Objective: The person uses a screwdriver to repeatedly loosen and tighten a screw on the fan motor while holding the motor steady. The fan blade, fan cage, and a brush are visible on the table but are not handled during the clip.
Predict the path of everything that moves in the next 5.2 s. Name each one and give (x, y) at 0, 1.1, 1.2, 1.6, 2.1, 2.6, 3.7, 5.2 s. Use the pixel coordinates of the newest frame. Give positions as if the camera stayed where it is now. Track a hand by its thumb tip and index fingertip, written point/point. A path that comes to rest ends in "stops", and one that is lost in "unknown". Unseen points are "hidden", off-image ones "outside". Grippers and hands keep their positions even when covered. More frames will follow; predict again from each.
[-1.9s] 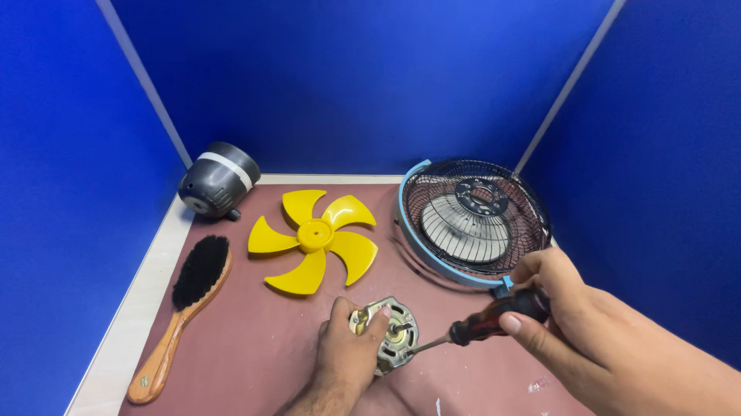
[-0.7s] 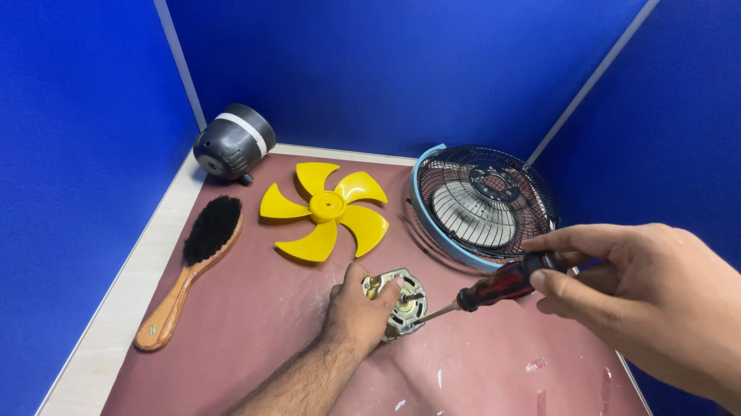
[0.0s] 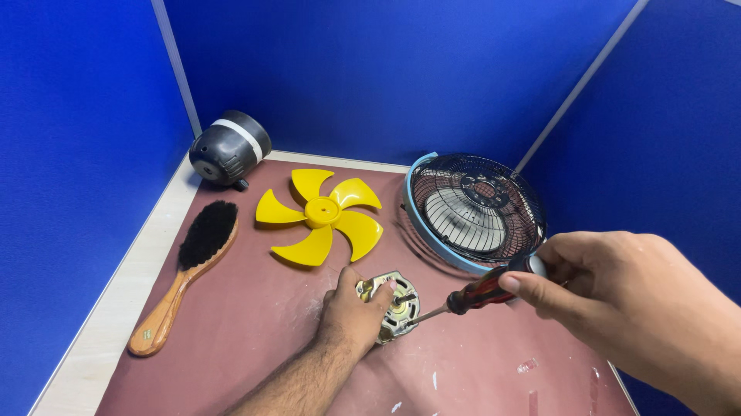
right hand: (520, 288)/(545, 289) (526, 265)/(536, 279) (525, 268)/(517, 258) (519, 279)/(515, 262) (511, 293)/(503, 261) (513, 287)/(502, 247) (503, 258)/(525, 270) (510, 284)/(502, 249)

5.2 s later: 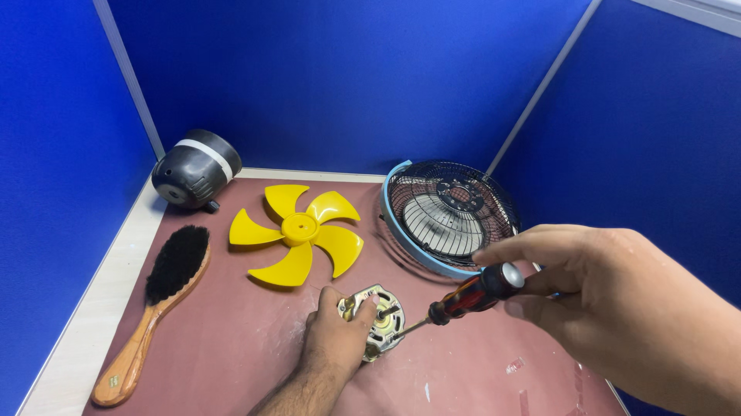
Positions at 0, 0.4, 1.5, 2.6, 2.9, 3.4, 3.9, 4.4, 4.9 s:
right hand: (488, 293)/(478, 258) (507, 294)/(507, 266) (481, 284)/(493, 278) (466, 297)/(463, 261) (488, 283)/(513, 292) (489, 296)/(516, 303) (490, 305)/(497, 284) (494, 288)/(527, 296) (497, 308)/(523, 309)

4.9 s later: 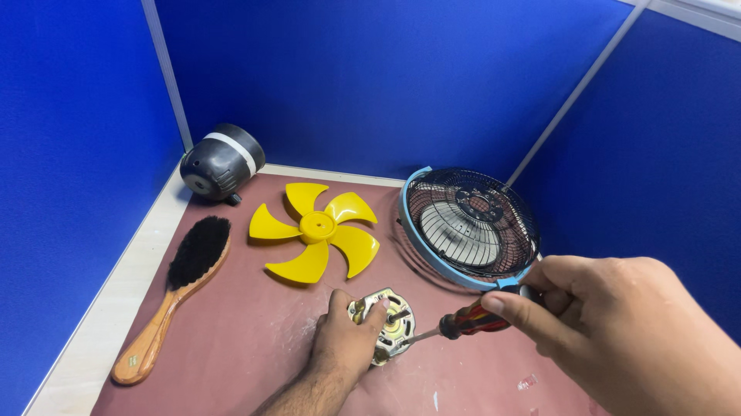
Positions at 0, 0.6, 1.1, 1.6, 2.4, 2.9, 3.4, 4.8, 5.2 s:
screwdriver with red and black handle: (468, 321) (471, 314) (473, 308) (468, 314) (467, 302) (463, 300) (464, 305) (465, 307) (462, 311)
right hand: (522, 320)/(547, 324) (514, 311)/(533, 292) (505, 290)/(512, 275) (495, 306)/(494, 270) (502, 287)/(524, 290) (502, 295)/(528, 300) (494, 280)/(510, 291) (514, 299)/(535, 291) (514, 308)/(535, 302)

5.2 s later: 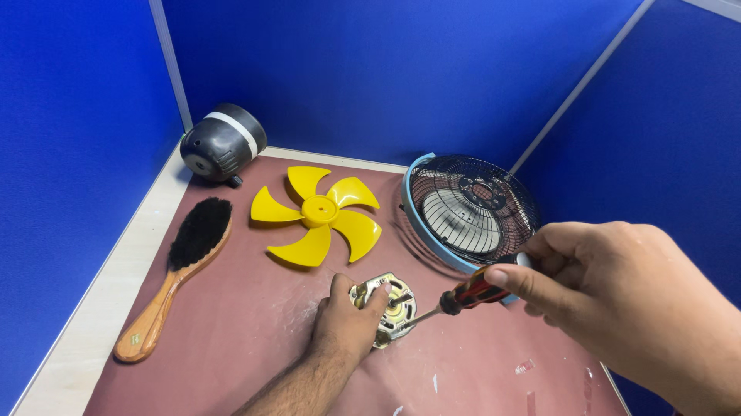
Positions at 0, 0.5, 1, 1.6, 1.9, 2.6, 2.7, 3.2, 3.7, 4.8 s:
right hand: (520, 292)/(540, 286) (518, 285)/(544, 291) (522, 285)/(552, 287) (504, 284)/(512, 265) (510, 277)/(528, 271) (504, 289)/(496, 244) (512, 285)/(498, 249) (516, 279)/(524, 263) (498, 281)/(532, 290) (511, 284)/(507, 254)

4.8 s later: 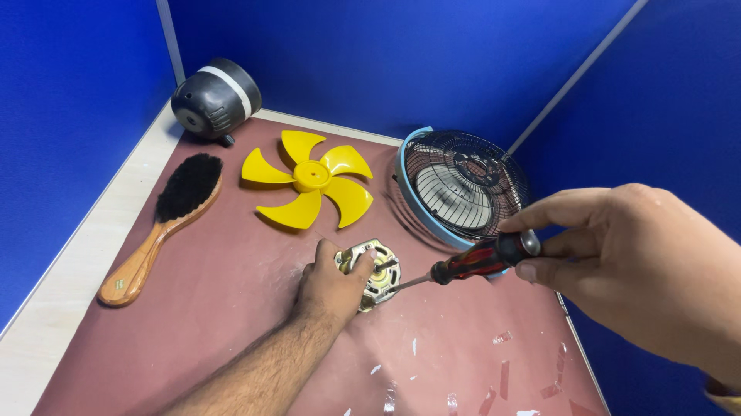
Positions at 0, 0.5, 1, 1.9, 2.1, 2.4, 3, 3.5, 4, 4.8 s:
screwdriver with red and black handle: (460, 267) (453, 259) (455, 257) (453, 257) (450, 254) (451, 257) stops
right hand: (499, 253)/(498, 225) (502, 259)/(489, 223) (501, 241)/(501, 209) (494, 230)/(513, 234) (467, 222)/(489, 227) (500, 223)/(500, 208) (489, 239)/(497, 215) (495, 226)/(513, 228) (500, 215)/(532, 260) (497, 232)/(509, 218)

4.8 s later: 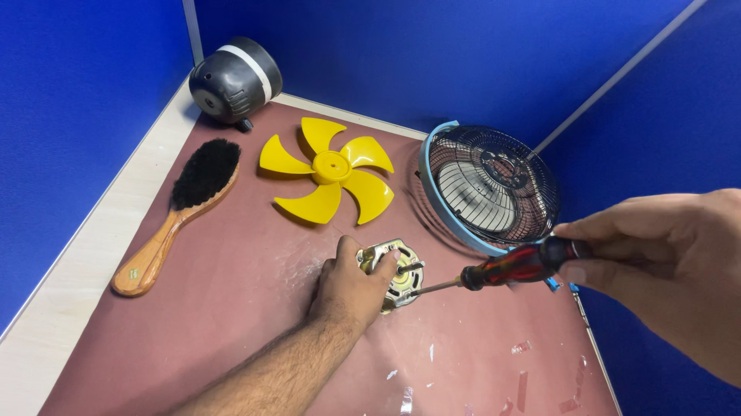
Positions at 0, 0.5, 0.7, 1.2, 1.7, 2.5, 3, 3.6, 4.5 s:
screwdriver with red and black handle: (492, 272) (491, 266) (487, 268) (486, 268) (493, 274) (501, 277) (495, 272) (512, 265) (535, 271)
right hand: (544, 247)/(554, 231) (566, 249)/(555, 209) (566, 243)/(574, 247) (541, 254)/(581, 282) (547, 247)/(549, 243) (554, 242)/(562, 249) (539, 246)/(540, 243) (568, 271)/(530, 243) (566, 249)/(557, 232)

